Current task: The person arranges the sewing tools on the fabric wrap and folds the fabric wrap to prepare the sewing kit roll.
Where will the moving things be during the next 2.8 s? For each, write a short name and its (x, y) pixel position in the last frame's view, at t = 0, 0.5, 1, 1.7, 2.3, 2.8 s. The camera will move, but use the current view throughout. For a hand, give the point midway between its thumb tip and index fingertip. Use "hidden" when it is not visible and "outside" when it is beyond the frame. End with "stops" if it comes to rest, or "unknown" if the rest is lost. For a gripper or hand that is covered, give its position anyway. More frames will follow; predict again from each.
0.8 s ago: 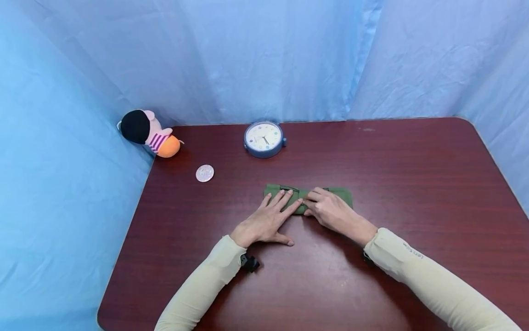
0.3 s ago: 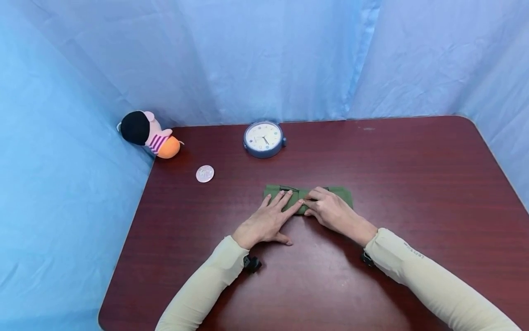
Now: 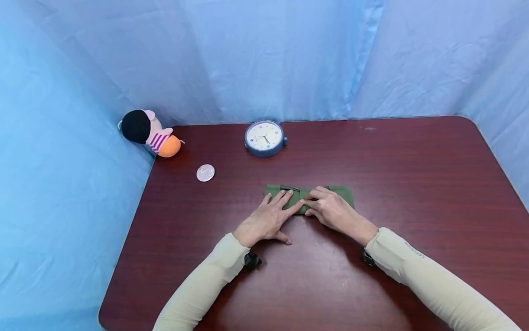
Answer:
left hand: (302, 221) (303, 222) (304, 216) (290, 194) (304, 219) unknown
right hand: (307, 206) (307, 207) (312, 204) (341, 187) (322, 221) (327, 219)

